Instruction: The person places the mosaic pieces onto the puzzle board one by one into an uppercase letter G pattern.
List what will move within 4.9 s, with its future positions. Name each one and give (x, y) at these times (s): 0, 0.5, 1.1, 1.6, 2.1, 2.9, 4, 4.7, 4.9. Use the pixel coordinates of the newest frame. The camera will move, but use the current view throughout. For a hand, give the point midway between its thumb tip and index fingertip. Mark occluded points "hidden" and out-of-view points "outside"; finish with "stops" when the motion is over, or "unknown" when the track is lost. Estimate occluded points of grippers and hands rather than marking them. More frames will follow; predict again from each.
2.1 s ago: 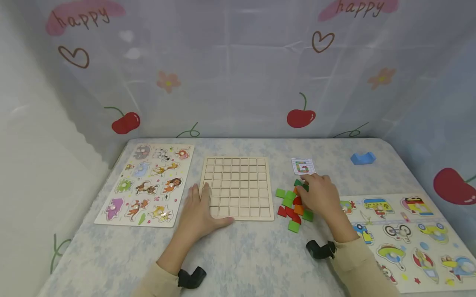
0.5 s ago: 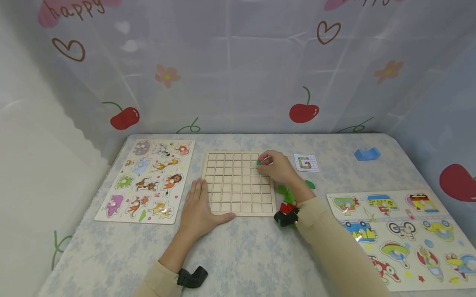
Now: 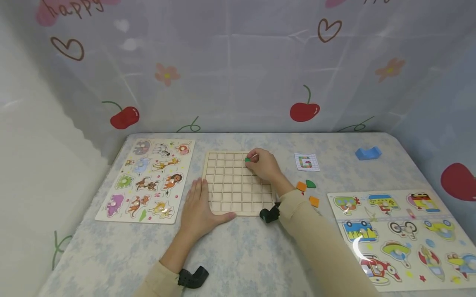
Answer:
orange square tile: (301, 186) (301, 186) (301, 186) (301, 186) (301, 186) (299, 183) (249, 163) (238, 161) (238, 162)
right hand: (248, 161) (245, 162) (251, 163) (281, 166) (299, 183) (301, 183) (250, 163) (239, 162) (238, 161)

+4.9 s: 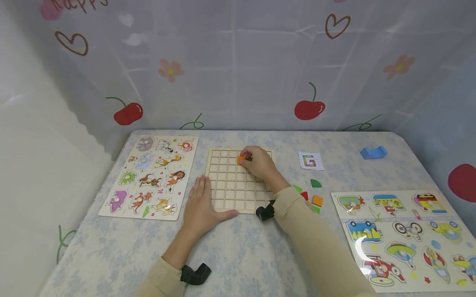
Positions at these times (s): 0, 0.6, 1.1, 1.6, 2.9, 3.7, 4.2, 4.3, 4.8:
light green square tile: (286, 188) (286, 188) (286, 188) (286, 188) (272, 170) (237, 159) (232, 159) stops
right hand: (241, 159) (242, 160) (251, 162) (285, 175) (273, 171) (238, 159) (233, 159) stops

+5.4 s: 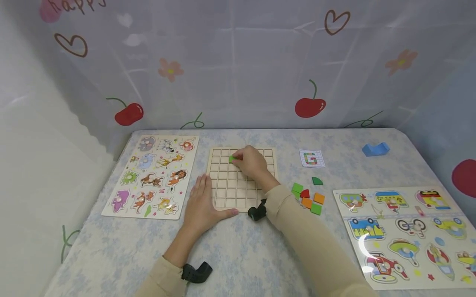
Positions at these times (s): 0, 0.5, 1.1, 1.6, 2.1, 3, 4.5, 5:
dark green quarter-circle tile: (317, 181) (317, 181) hidden hidden (313, 178) (304, 174) (266, 158) (238, 156)
right hand: (234, 159) (235, 158) (270, 162) (311, 176) (314, 181) (307, 176) (267, 158) (239, 157)

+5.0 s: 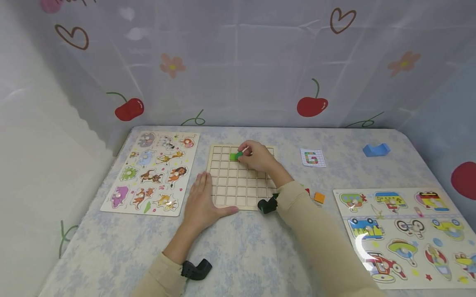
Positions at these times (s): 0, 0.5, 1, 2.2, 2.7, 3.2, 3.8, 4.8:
dark green quarter-circle tile: (239, 154) (227, 154) stops
light green square tile: (298, 187) (298, 187) (298, 187) (298, 187) (298, 187) (299, 186) (295, 178) (243, 162)
right hand: (240, 155) (228, 154) (226, 157) (273, 165) (296, 183) (300, 187) (296, 178) (245, 161)

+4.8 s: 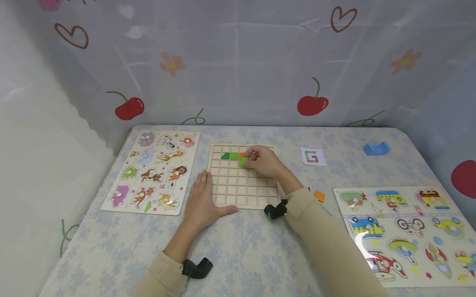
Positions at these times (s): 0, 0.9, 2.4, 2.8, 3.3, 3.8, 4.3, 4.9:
light green square tile: (243, 162) (224, 162) stops
orange square tile: (307, 200) (307, 200) (307, 200) (307, 200) (307, 200) (308, 200) (308, 199) (304, 190)
right hand: (245, 161) (227, 162) (256, 166) (284, 178) (304, 194) (313, 201) (312, 202) (305, 190)

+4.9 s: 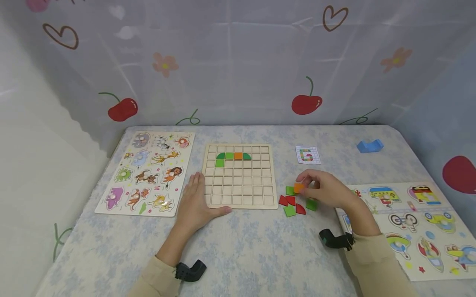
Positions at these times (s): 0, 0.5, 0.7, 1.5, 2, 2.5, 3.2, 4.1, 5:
orange square tile: (299, 188) (269, 172) (254, 166) (220, 169) stops
light green square tile: (290, 191) (290, 191) (290, 191) (290, 191) (290, 191) (290, 191) hidden (292, 190) (271, 178)
right hand: (300, 189) (269, 172) (255, 166) (222, 168) (220, 170) (221, 173) (263, 176) (293, 191) (273, 178)

